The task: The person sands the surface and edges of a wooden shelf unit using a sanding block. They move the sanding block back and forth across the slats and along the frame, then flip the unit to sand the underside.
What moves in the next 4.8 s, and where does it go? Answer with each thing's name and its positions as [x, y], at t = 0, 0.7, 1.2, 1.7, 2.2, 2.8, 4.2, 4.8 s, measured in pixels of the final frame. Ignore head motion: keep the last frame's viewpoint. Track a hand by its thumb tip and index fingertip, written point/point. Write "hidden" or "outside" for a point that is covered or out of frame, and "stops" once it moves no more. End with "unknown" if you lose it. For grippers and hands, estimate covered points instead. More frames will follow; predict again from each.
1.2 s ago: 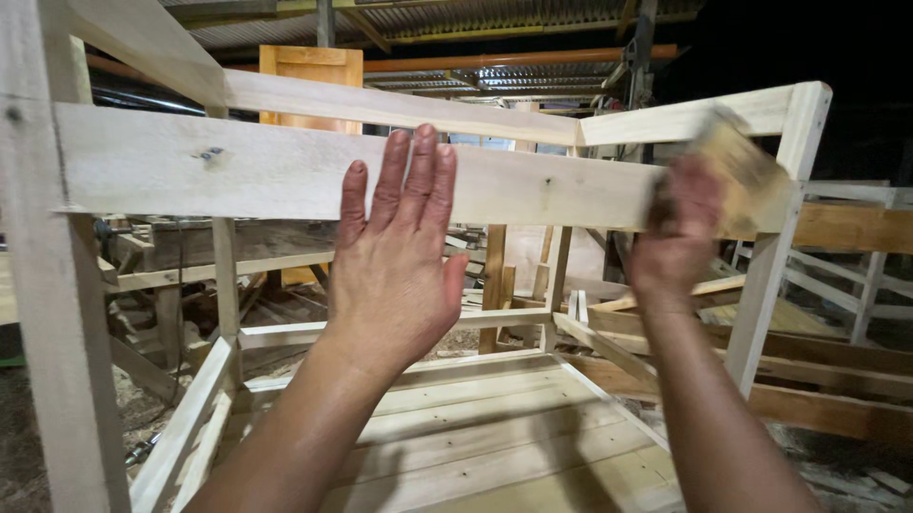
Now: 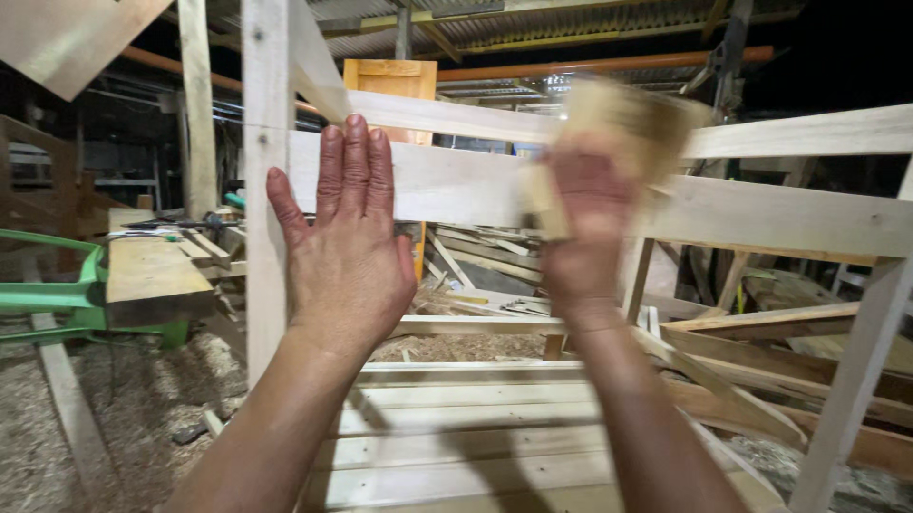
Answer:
tan sandpaper sheet: [616, 150] [592, 152] [498, 145] [363, 160] [327, 162] [254, 134] outside [257, 29]
left hand: [403, 241]/[365, 135] [339, 254]/[315, 155] [291, 258]/[228, 159] [304, 267]/[223, 195] [309, 267]/[222, 194] [302, 271]/[253, 220] [298, 258]/[218, 195] [298, 245]/[221, 184]
right hand: [543, 191]/[537, 146] [520, 190]/[531, 125] [453, 222]/[423, 142] [354, 231]/[311, 169] [293, 234]/[269, 169] [240, 224]/[211, 166] [251, 32]/outside [251, 92]/[216, 36]

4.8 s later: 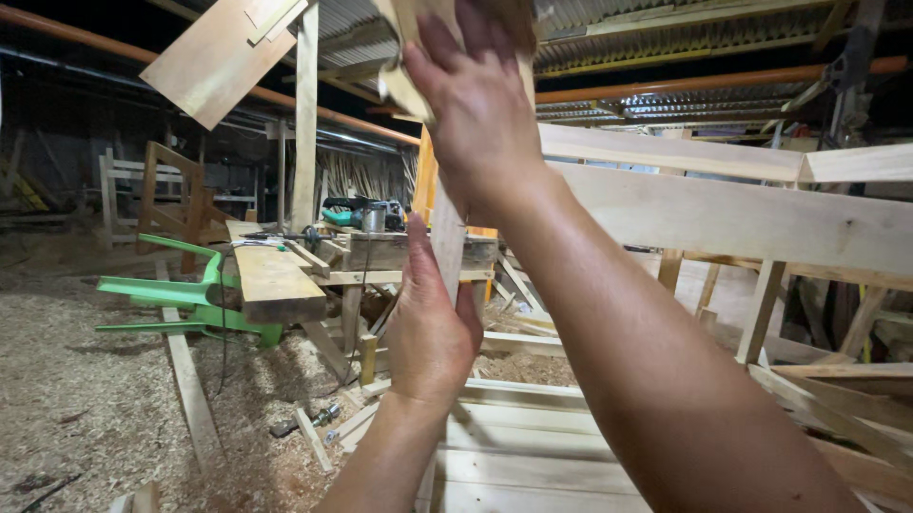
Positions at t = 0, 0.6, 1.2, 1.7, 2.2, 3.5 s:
tan sandpaper sheet: [456, 36] [450, 36] [394, 79] [388, 64] [351, 48] [295, 107]
left hand: [467, 286]/[399, 215] [461, 266]/[398, 198] [420, 247]/[358, 190] [405, 240]/[346, 183] [366, 238]/[302, 179] [320, 213]/[278, 164]
right hand: [437, 109]/[409, 47] [434, 73]/[399, 13] [386, 127]/[359, 85] [385, 121]/[362, 79] [343, 93]/[315, 49] [295, 150]/[274, 112]

